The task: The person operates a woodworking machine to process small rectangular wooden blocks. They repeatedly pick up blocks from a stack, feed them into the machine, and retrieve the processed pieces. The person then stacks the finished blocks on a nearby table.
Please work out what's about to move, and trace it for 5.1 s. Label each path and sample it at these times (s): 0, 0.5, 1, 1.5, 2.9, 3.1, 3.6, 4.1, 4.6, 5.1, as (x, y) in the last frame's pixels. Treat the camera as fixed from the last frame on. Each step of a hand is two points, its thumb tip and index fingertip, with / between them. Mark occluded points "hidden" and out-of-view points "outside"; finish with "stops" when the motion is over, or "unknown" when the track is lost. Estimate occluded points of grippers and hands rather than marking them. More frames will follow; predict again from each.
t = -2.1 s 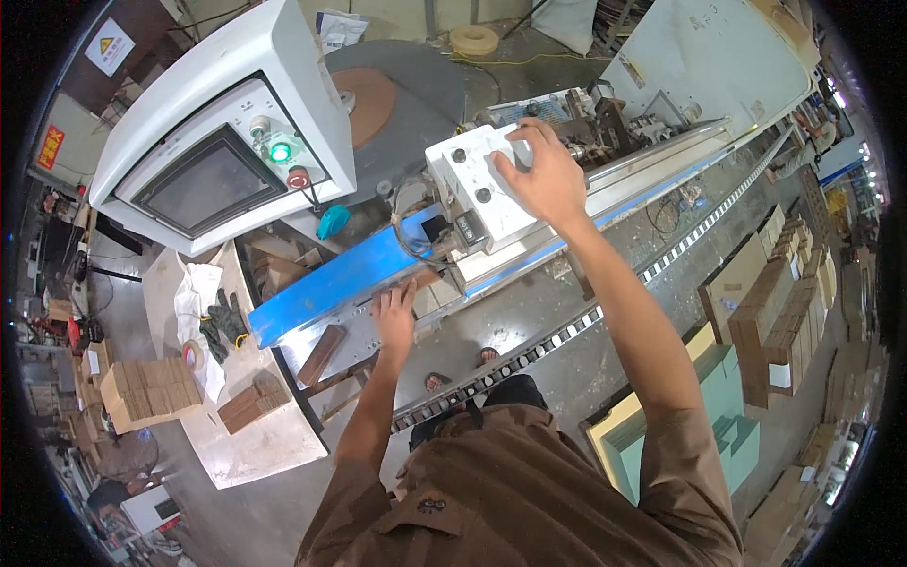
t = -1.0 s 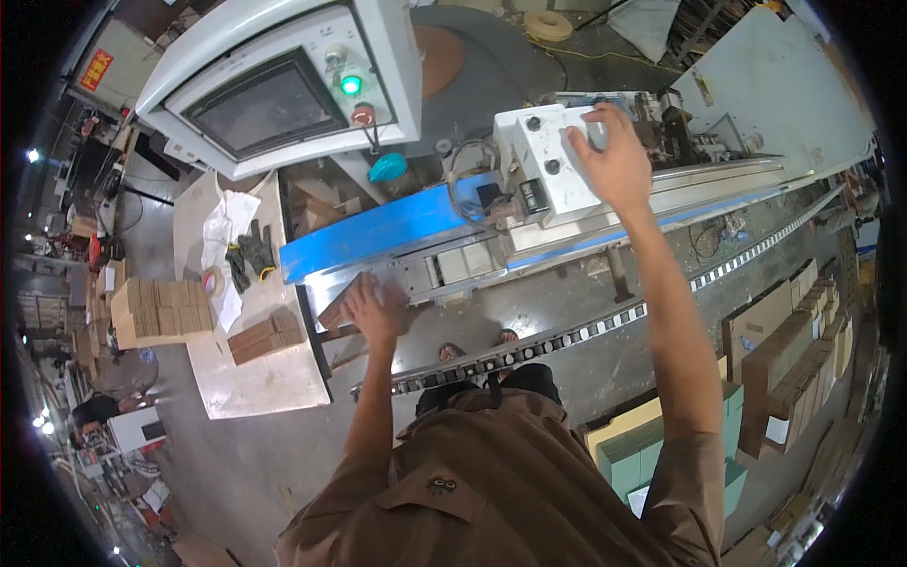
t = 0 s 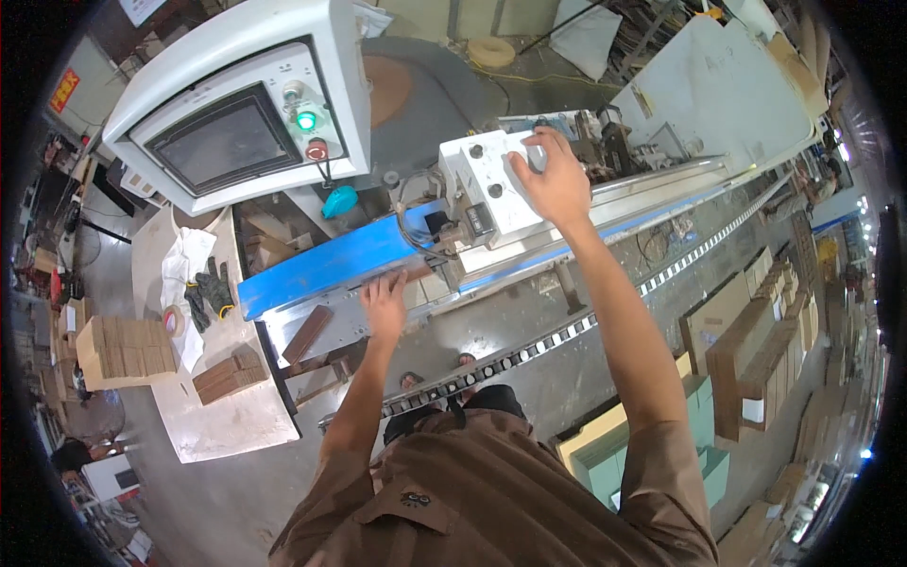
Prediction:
small brown wooden block: (401, 279) (402, 279) (426, 268) hidden hidden hidden hidden hidden hidden hidden
small brown wooden block: (308, 335) (308, 335) (308, 335) (308, 335) (397, 281) (405, 278) (427, 265) hidden hidden hidden
small brown wooden block: hidden hidden hidden hidden (309, 333) (309, 333) (309, 333) (310, 331) (382, 295) (400, 279)
left hand: (396, 290)/(404, 271) (396, 295)/(407, 271) (427, 282)/(431, 269) (344, 308)/(337, 300) (385, 300)/(396, 275) (393, 296)/(405, 273) (419, 279)/(419, 268) (312, 345)/(295, 331) (375, 310)/(367, 292) (389, 297)/(400, 280)
right hand: (513, 156)/(530, 143) (512, 160)/(530, 146) (513, 160)/(528, 146) (516, 159)/(534, 145) (520, 156)/(540, 143) stops

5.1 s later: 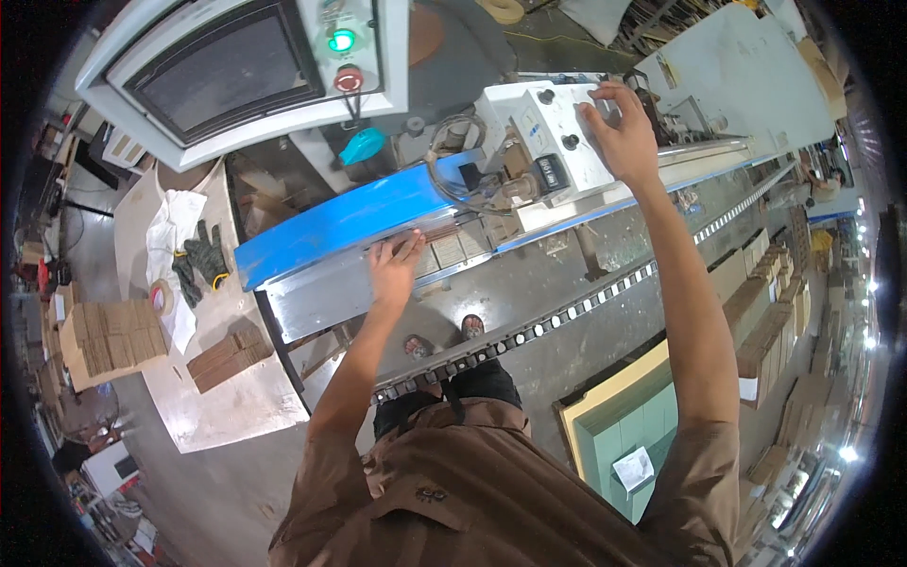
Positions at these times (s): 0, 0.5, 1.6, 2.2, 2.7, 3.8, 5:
small brown wooden block: (422, 237) (449, 227) hidden hidden hidden hidden hidden
small stack of brown wooden blocks: (228, 357) (228, 357) (228, 357) (228, 357) (228, 357) (298, 373) (325, 297)
left hand: (407, 257)/(421, 238) (433, 249)/(445, 232) (388, 359)/(387, 349) (325, 383)/(321, 379) (214, 378)/(223, 370) (274, 387)/(284, 368) (345, 294)/(335, 266)
right hand: (585, 107)/(598, 97) (580, 108)/(597, 98) (546, 111)/(573, 87) (602, 128)/(618, 106) (277, 353)/(294, 327) (318, 343)/(338, 325) (580, 122)/(610, 83)

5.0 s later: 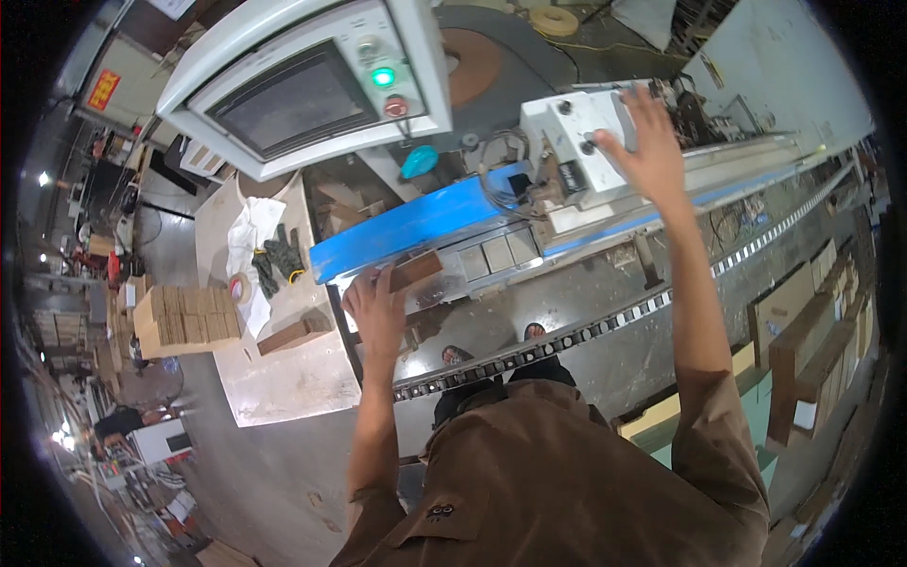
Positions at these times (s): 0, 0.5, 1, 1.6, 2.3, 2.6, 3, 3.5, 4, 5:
small brown wooden block: (408, 272) (472, 242) (492, 238) hidden hidden hidden hidden hidden hidden hidden
small brown wooden block: hidden (381, 282) (381, 282) (380, 285) (481, 240) (482, 240) (497, 240) hidden hidden hidden
small brown wooden block: hidden hidden hidden hidden (383, 282) (383, 282) (383, 282) (383, 282) (383, 285) (487, 239)
left hand: (403, 291)/(394, 266) (478, 256)/(479, 234) (496, 252)/(503, 235) (404, 287)/(387, 266) (485, 251)/(485, 233) (479, 258)/(488, 238) (504, 254)/(511, 237) (500, 256)/(500, 238) (417, 285)/(404, 259) (478, 259)/(494, 236)
right hand: (599, 128)/(624, 87) (585, 135)/(608, 107) (586, 135)/(607, 111) (587, 132)/(608, 110) (589, 133)/(607, 109) (587, 134)/(605, 109) (610, 134)/(618, 113) (608, 126)/(615, 107) (610, 123)/(617, 103) (592, 134)/(608, 111)

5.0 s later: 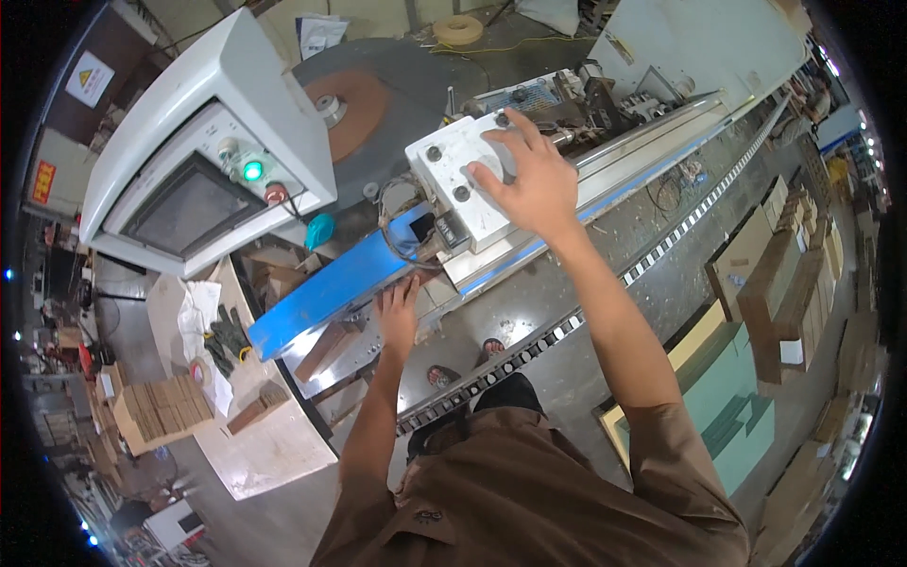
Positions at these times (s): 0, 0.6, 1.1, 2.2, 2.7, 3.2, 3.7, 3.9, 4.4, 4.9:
small brown wooden block: (322, 346) (322, 346) hidden (402, 290) (404, 289) (424, 269) hidden hidden hidden hidden
small brown wooden block: hidden hidden hidden (325, 349) (325, 349) (325, 349) (324, 350) (324, 346) (406, 287) (422, 279)
left hand: (408, 303)/(416, 278) (419, 290)/(415, 282) (359, 312)/(346, 303) (402, 303)/(400, 284) (403, 308)/(406, 282) (435, 279)/(436, 264) (342, 360)/(321, 343) (334, 357)/(321, 338) (409, 298)/(406, 279) (424, 295)/(428, 276)

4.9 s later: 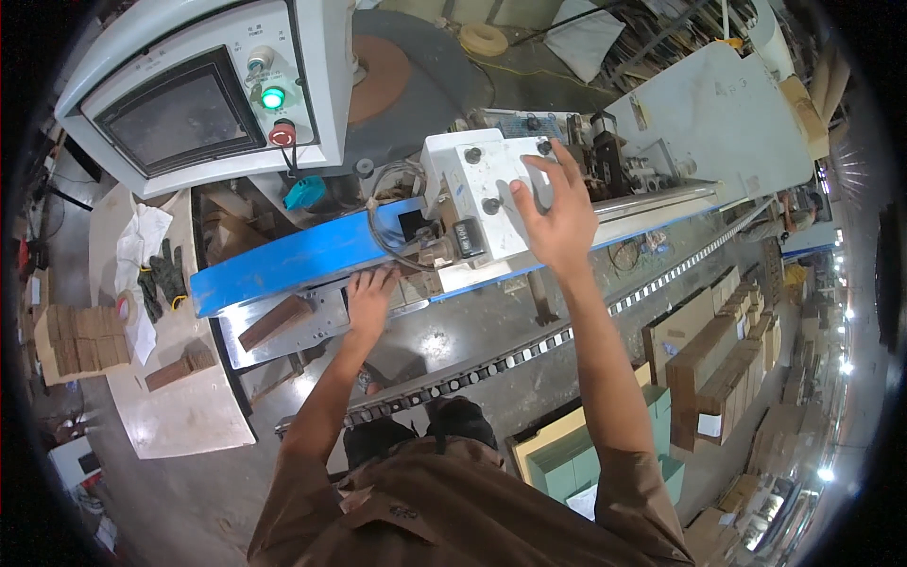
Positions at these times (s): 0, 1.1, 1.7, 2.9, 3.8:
left hand: (384, 289)/(394, 271) (393, 355)/(383, 361) (419, 349)/(411, 352) (455, 503)/(458, 500) (396, 521)/(398, 515)
right hand: (515, 184)/(531, 160) (521, 417)/(519, 416) (516, 400)/(512, 401) (471, 348)/(474, 344) (290, 472)/(287, 469)

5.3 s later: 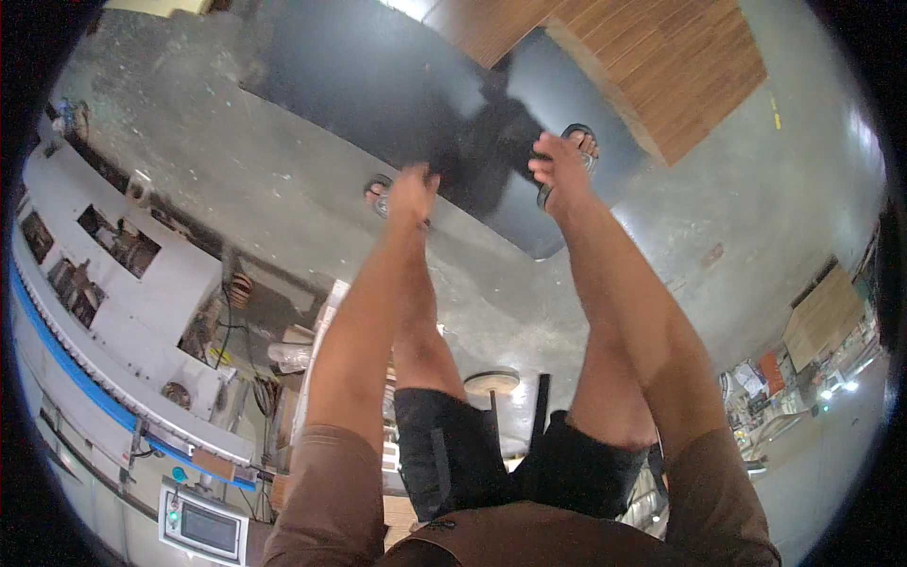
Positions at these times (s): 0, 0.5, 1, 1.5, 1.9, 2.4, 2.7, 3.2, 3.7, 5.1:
large bundle of brown wooden blocks: (489, 21) (489, 21) (475, 29) (477, 31) (476, 31) (476, 34) (468, 38) (455, 46) (435, 82) (381, 141)
left hand: (435, 179)/(426, 168) (460, 130)/(442, 104) (415, 24)/(386, 3) (411, 14)/outside (413, 26)/(398, 6) (387, 23)/(380, 6) (384, 38)/(390, 29) (366, 14)/(387, 16) (363, 61)/(380, 64) (310, 143)/(338, 129)
right hand: (546, 143)/(543, 140) (538, 102)/(536, 102) (550, 42)/(522, 51) (543, 41)/(527, 43) (549, 43)/(520, 48) (544, 39)/(515, 36) (549, 42)/(520, 37) (554, 31)/(515, 35) (527, 100)/(499, 96) (388, 56)/(387, 63)

